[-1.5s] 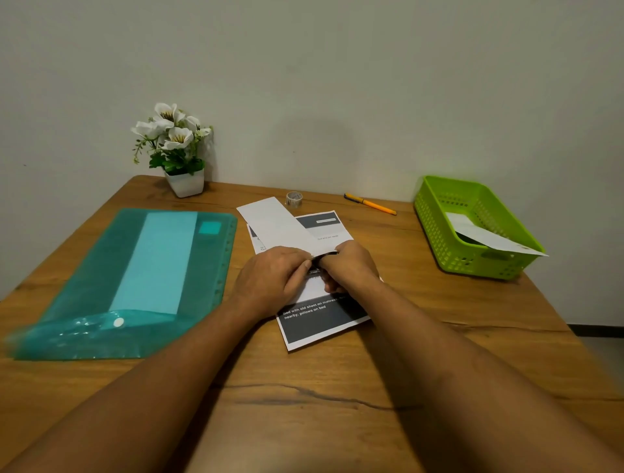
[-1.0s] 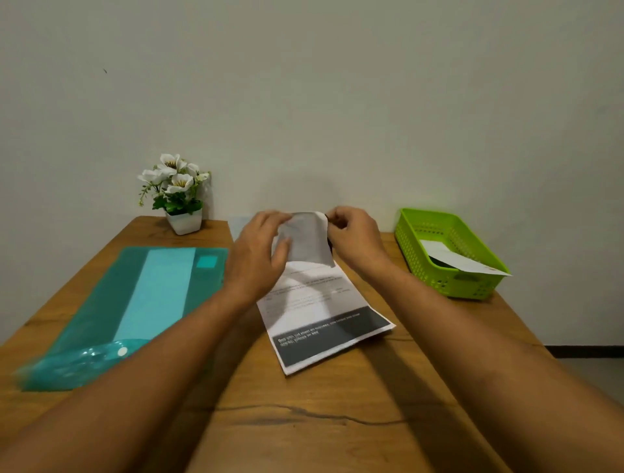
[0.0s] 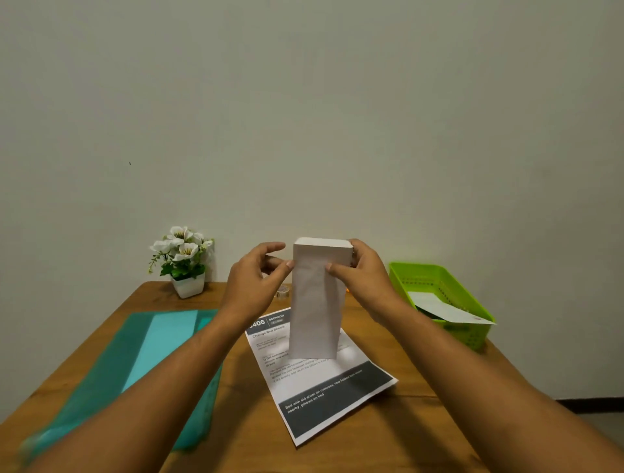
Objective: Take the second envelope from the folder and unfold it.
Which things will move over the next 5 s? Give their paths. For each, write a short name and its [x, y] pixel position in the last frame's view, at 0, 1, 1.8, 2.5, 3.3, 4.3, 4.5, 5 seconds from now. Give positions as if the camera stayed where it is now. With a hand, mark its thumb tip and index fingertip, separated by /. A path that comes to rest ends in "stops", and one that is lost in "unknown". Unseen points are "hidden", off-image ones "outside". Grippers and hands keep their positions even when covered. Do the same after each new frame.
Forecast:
white envelope: [318, 298] [314, 308] [321, 303] [338, 339] [306, 366] stops
printed paper sheet with dark bands: [313, 365] [313, 365] [313, 365] [323, 360] [321, 349] stops
left hand: [291, 259]/[285, 243] [308, 246]/[312, 246] [289, 242]/[283, 247] [309, 369]/[282, 325] [252, 363]/[256, 342] [246, 374]/[247, 366] stops
right hand: [328, 265]/[331, 249] [317, 247]/[316, 249] [328, 244]/[328, 239] [343, 310]/[332, 305] [298, 336]/[290, 336] [255, 367]/[243, 360] [257, 364]/[246, 358] [254, 361]/[249, 363]

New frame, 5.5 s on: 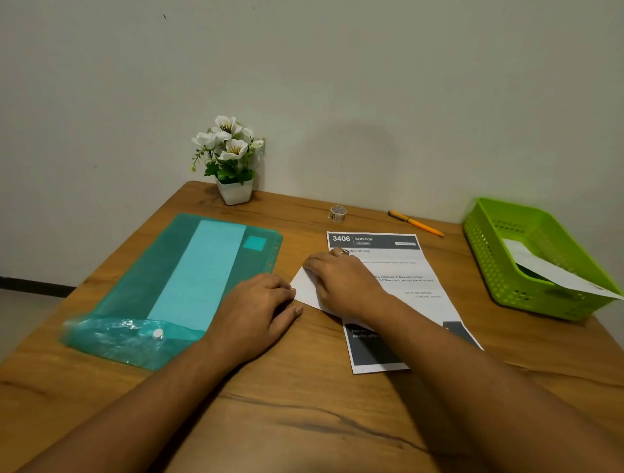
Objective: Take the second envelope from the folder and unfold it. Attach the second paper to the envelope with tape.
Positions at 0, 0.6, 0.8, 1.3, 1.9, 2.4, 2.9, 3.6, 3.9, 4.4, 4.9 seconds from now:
white envelope: [369, 298] [353, 295] [351, 295] [356, 294] [344, 287] stops
small tape roll: [337, 213] [337, 213] [337, 213] [337, 213] [337, 213] [337, 213] [337, 213] [355, 215] [363, 266] [365, 280] [364, 282]
left hand: [301, 303]/[296, 291] [296, 306]/[293, 294] [302, 302]/[295, 283] [346, 296]/[332, 264] [341, 287]/[323, 257] [338, 284]/[324, 255] [343, 245]/[336, 237] [366, 216]/[356, 223] [374, 268]/[363, 272] [370, 288]/[361, 287] [370, 290]/[361, 285]
right hand: [317, 274]/[309, 269] [360, 290]/[366, 280] [364, 292]/[366, 289] [386, 278]/[401, 267] [346, 291]/[352, 275] [381, 292]/[392, 265] [391, 292]/[394, 266] [387, 293]/[395, 266] [385, 293]/[394, 266] [371, 286]/[373, 279] [376, 290]/[374, 288]

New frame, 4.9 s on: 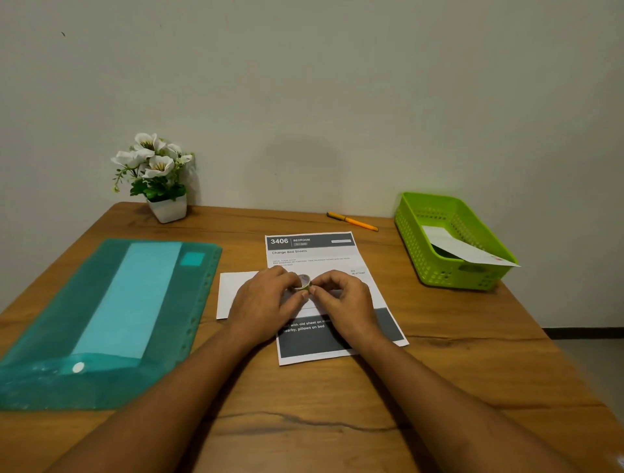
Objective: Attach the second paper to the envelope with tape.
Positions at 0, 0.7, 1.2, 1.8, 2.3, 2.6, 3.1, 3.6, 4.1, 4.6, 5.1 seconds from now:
right hand: [313, 288]/[311, 286] [308, 291]/[311, 284] [311, 290]/[311, 287] [313, 289]/[311, 286] [314, 289]/[313, 287] [311, 289]/[310, 284] [315, 289]/[311, 287] [312, 290]/[310, 292] [312, 294]/[315, 299] [315, 291]/[316, 287] [318, 287]/[318, 291]

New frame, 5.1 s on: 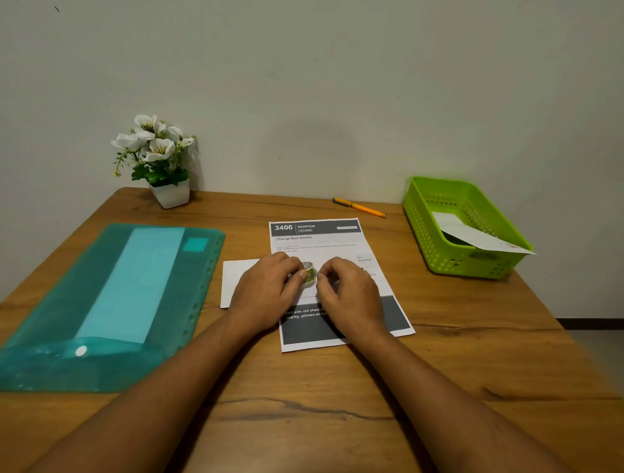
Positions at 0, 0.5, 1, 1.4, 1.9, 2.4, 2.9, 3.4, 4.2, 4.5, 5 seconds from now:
small tape roll: [307, 273] [307, 272] [305, 271] [296, 250] [277, 206] stops
small blue stamp-like tape piece: hidden [321, 267] [331, 263] [327, 262] [326, 265] [329, 261] [322, 262] [318, 267] [337, 258] [351, 252] [342, 260]
left hand: [303, 269]/[300, 273] [301, 269]/[300, 273] [299, 267]/[299, 273] [294, 250]/[294, 248] [278, 202]/[277, 203] [307, 203]/[303, 209] [321, 265]/[321, 269] [313, 263]/[314, 272] [327, 269]/[320, 254] stops
right hand: [322, 274]/[322, 278] [333, 270]/[330, 274] [339, 267]/[336, 272] [334, 266]/[332, 272] [331, 267]/[332, 275] [335, 267]/[334, 273] [324, 269]/[325, 275] [328, 267]/[330, 265] [347, 265]/[344, 271] [362, 253]/[360, 261] [346, 259]/[352, 263]

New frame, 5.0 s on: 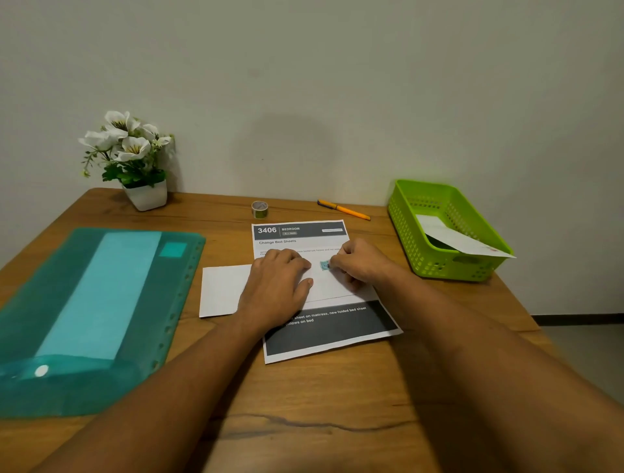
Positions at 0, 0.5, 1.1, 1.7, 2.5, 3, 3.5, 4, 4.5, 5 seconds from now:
left hand: [310, 274]/[308, 259] [310, 273]/[309, 258] [311, 275]/[308, 260] [309, 273]/[309, 250] [310, 274]/[309, 252] [310, 273]/[309, 252] [309, 273]/[308, 251] [309, 273]/[309, 251] [310, 274]/[309, 252] [240, 288]/[221, 255]
right hand: [331, 263]/[337, 267] [329, 260]/[335, 266] [334, 265]/[341, 262] [323, 265]/[338, 264] [332, 269]/[334, 257] [327, 270]/[332, 257] [325, 278]/[323, 263] [322, 277]/[325, 258] [326, 282]/[335, 266] [326, 283]/[337, 276]

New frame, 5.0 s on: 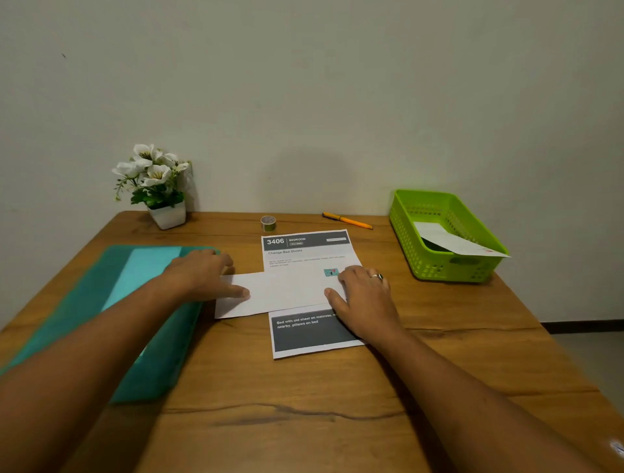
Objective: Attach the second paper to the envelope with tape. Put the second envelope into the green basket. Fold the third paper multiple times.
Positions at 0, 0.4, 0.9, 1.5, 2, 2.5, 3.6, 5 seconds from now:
white envelope: [287, 291] [288, 292] [295, 272] [368, 239] [472, 231] [452, 238] [456, 243] [456, 243]
printed paper sheet with dark bands: [316, 287] [316, 287] [316, 287] [316, 287] [316, 287] [316, 287] [295, 293] [299, 298]
small blue stamp-like tape piece: [331, 272] [331, 273] [352, 264] [431, 252] [513, 261] [485, 250] [479, 249] [479, 249]
left hand: [250, 294]/[233, 266] [239, 291]/[232, 273] [229, 248]/[229, 241] [299, 226]/[293, 235] [408, 216]/[403, 229] [385, 242]/[379, 251] [277, 277]/[273, 257] [269, 259]/[260, 239]
right hand: [329, 287]/[340, 281] [334, 289]/[345, 269] [365, 262]/[364, 269] [443, 256]/[447, 262] [519, 272]/[520, 270] [492, 248]/[495, 261] [286, 299]/[289, 279] [309, 263]/[326, 239]

